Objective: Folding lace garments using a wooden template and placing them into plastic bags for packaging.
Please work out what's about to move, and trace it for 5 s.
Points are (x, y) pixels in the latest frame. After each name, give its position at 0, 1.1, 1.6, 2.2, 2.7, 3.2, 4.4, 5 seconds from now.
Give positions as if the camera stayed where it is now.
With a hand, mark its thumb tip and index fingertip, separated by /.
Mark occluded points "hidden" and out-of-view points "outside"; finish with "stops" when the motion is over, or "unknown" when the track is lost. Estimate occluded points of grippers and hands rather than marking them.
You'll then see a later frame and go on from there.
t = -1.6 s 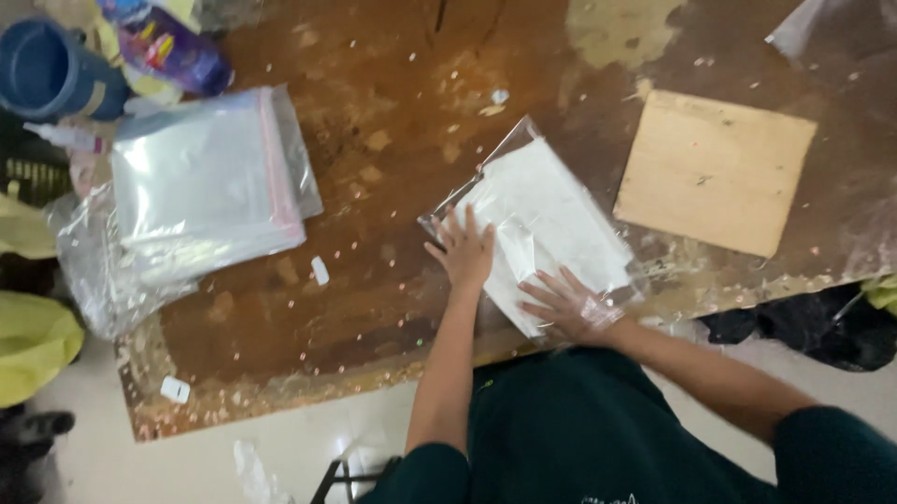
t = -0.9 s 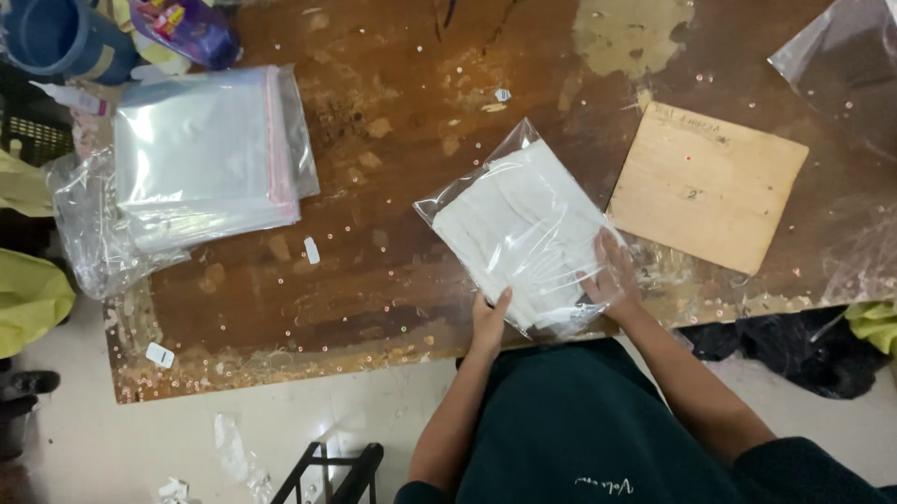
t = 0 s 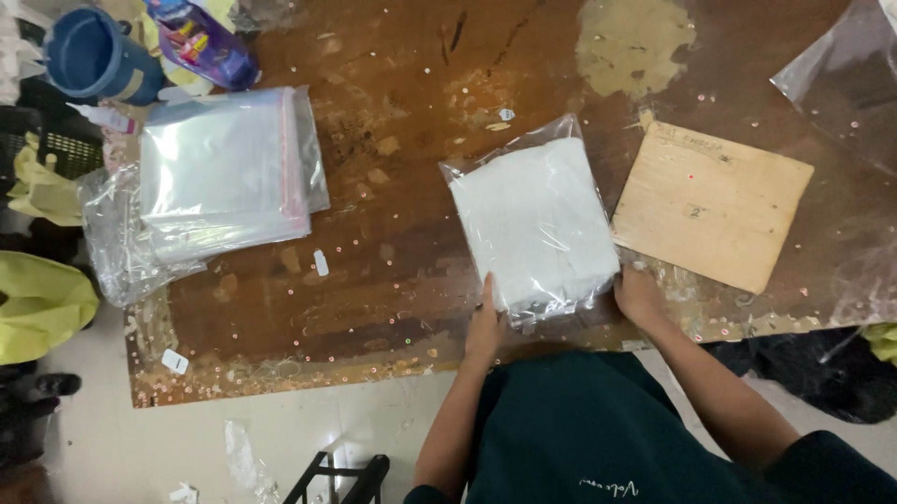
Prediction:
white garment in clear plastic bag: (534, 224) (524, 222) (525, 225) (523, 221) (523, 226) (522, 227) (493, 255) (487, 248)
left hand: (505, 319)/(488, 277) (527, 324)/(530, 295) (469, 311)/(470, 305) (461, 294)/(468, 302) (459, 318)/(469, 301) (462, 292)/(459, 297) (497, 295)/(474, 264) (463, 295)/(456, 272)
right hand: (613, 285)/(617, 282) (542, 327)/(538, 293) (484, 329)/(482, 321) (540, 334)/(542, 333) (641, 310)/(639, 301) (600, 279)/(606, 296) (500, 360)/(496, 353) (475, 361)/(480, 356)

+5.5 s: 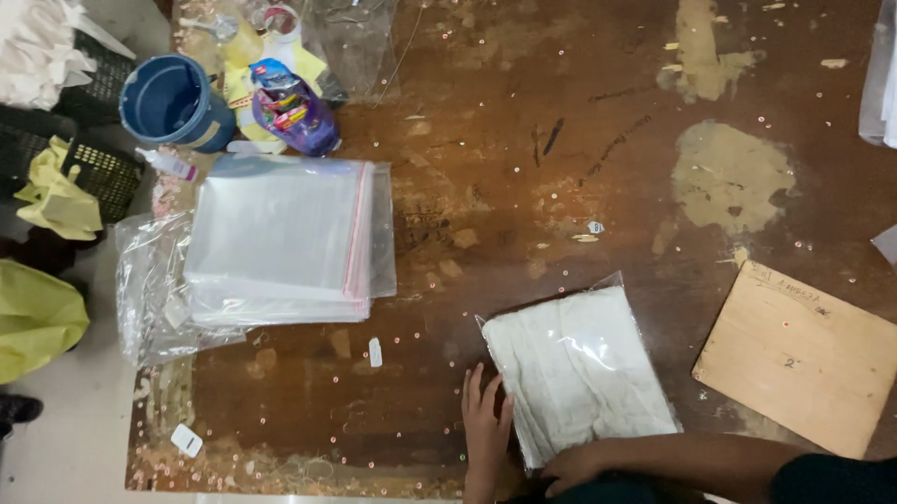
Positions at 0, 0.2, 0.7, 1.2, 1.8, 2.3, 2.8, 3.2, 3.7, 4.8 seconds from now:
white garment in clear plastic bag: (577, 375) (576, 352) hidden hidden hidden hidden hidden hidden hidden hidden
left hand: (510, 397)/(503, 376) (509, 382)/(503, 364) (518, 396)/(520, 380) (572, 440)/(566, 410) outside outside outside outside outside outside
right hand: (546, 496)/(541, 479) (533, 458)/(539, 452) (593, 147)/(592, 139) (613, 482)/(602, 441) outside outside outside outside outside outside

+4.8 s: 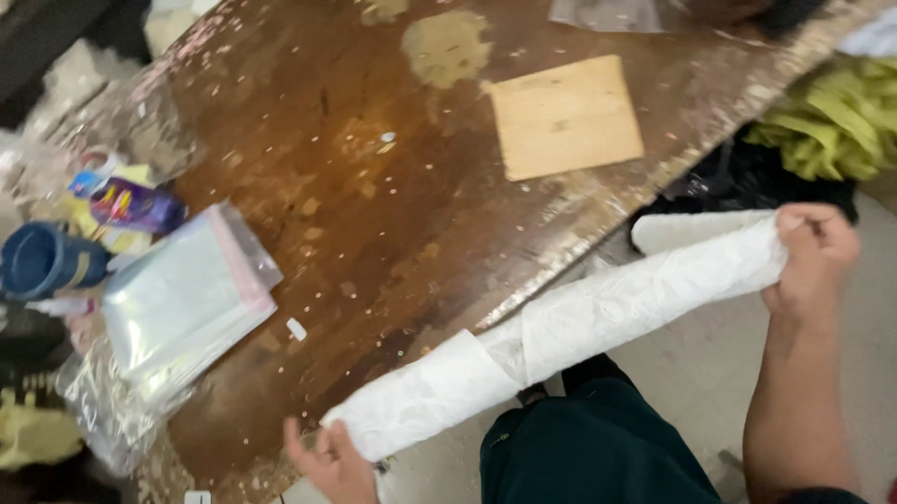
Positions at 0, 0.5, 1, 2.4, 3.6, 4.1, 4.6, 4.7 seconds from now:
wooden folding board: (566, 118) (566, 118) (566, 118) (566, 118) (566, 118) (571, 96) (472, 32) (435, 108)
white lace blouse: (561, 332) (367, 132) (257, 41) (436, 200) (437, 202) (430, 196) (402, 185) (402, 185)
left hand: (336, 426)/(290, 424) outside (26, 249)/(26, 229) (353, 253)/(349, 242) (501, 266)/(494, 239) (496, 266)/(494, 244) (405, 208)/(405, 202) (381, 205)/(393, 202)

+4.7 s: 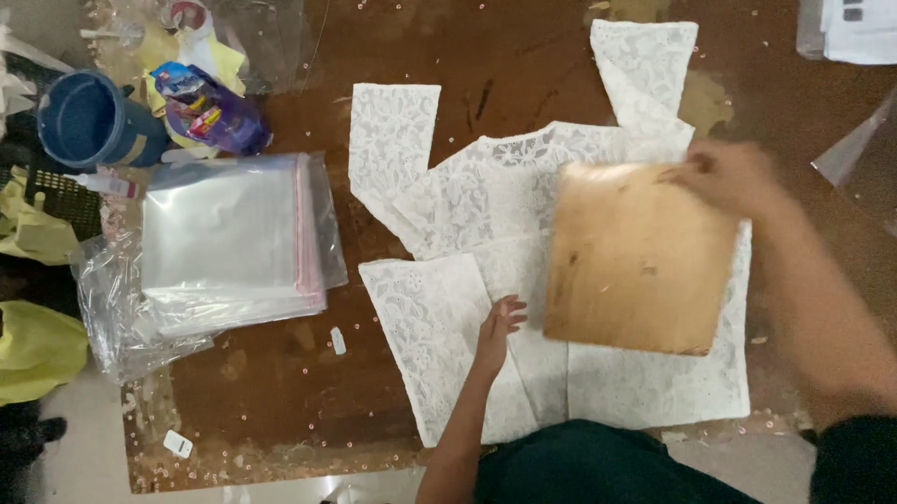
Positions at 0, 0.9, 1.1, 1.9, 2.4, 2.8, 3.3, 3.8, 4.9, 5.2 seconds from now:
wooden folding board: (642, 258) (523, 197) (531, 176) stops
white lace blouse: (521, 273) (521, 273) (547, 314) (570, 305) (560, 287) (590, 295) (600, 306) (596, 306) (604, 315) (603, 312)
left hand: (505, 307)/(515, 297) (447, 366)/(438, 356) (423, 408)/(399, 400) (541, 405)/(544, 384) (446, 382)/(425, 367) (520, 402)/(511, 358) (529, 454)/(514, 412) (505, 438)/(514, 422) (549, 461)/(552, 426) (559, 460)/(556, 419)
right hand: (670, 177)/(686, 167) (523, 299)/(521, 270) (522, 304)/(519, 274) (544, 326)/(566, 299) (379, 266)/(378, 242) (513, 238)/(541, 208) (541, 428)/(544, 411) (536, 437)/(538, 426) (727, 291)/(728, 287) (680, 326)/(677, 319)

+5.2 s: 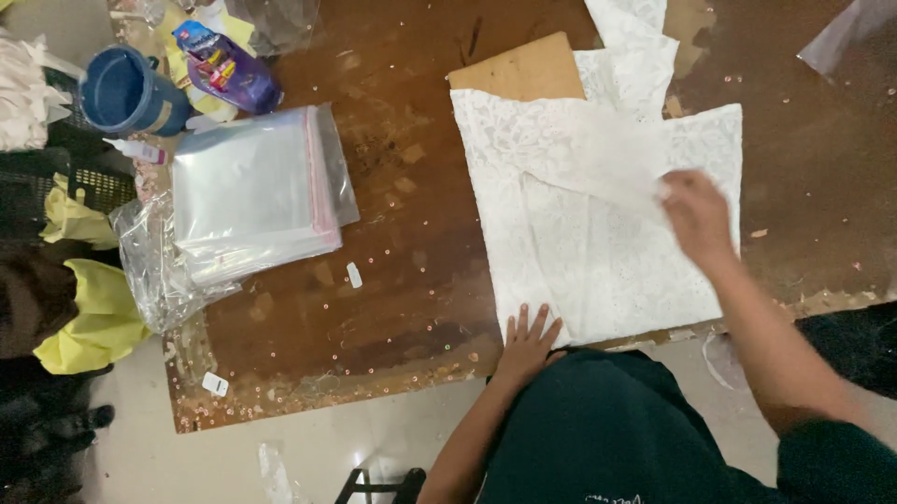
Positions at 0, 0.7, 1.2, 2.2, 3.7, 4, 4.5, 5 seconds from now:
white lace blouse: (596, 210) (601, 224) (573, 210) (554, 219) (539, 203) (531, 210) (511, 203) (515, 212)
left hand: (565, 353)/(560, 320) (560, 340)/(553, 310) (519, 277)/(506, 263) (601, 310)/(596, 327) (429, 209)/(432, 201) (425, 234)/(410, 245) (350, 185)/(342, 187) (574, 130)/(567, 97)
right hand: (664, 195)/(660, 188) (702, 205)/(726, 189) (520, 275)/(502, 251) (569, 122)/(576, 110) (558, 300)/(555, 273) (556, 303)/(553, 275) (526, 181)/(543, 153) (512, 207)/(527, 202)

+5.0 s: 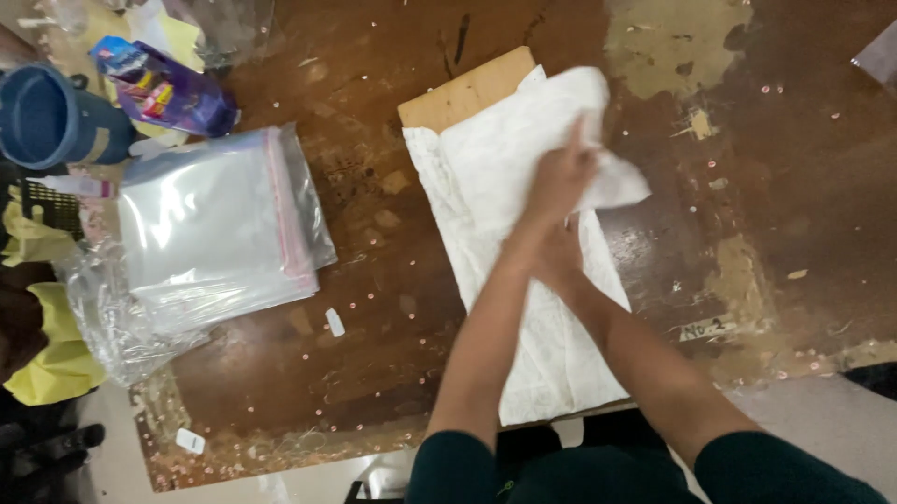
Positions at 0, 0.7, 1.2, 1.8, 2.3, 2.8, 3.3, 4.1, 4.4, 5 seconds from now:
wooden folding board: (467, 91) (467, 91) (467, 91) (467, 91) (487, 196) (489, 241) (565, 405) (568, 409) (569, 410) (600, 362)
white lace blouse: (519, 252) (536, 255) (539, 246) (510, 195) (531, 277) (538, 318) (515, 302) (514, 303) (520, 303) (527, 280)
left hand: (591, 169)/(582, 128) (557, 179)/(539, 158) (452, 338)/(450, 314) (448, 261)/(450, 248) (461, 326)/(464, 326) (471, 329)/(455, 316) (451, 389)/(456, 368) (481, 377)/(469, 361) (476, 377)/(477, 367) (499, 358)/(500, 367)
right hand: (514, 246)/(531, 238) (516, 243)/(526, 209) (651, 275)/(655, 242) (563, 199)/(567, 196) (596, 281)/(606, 277) (579, 299)/(596, 273) (599, 296)/(581, 293) (589, 339)/(607, 303) (602, 331)/(612, 318) (582, 377)/(586, 365)

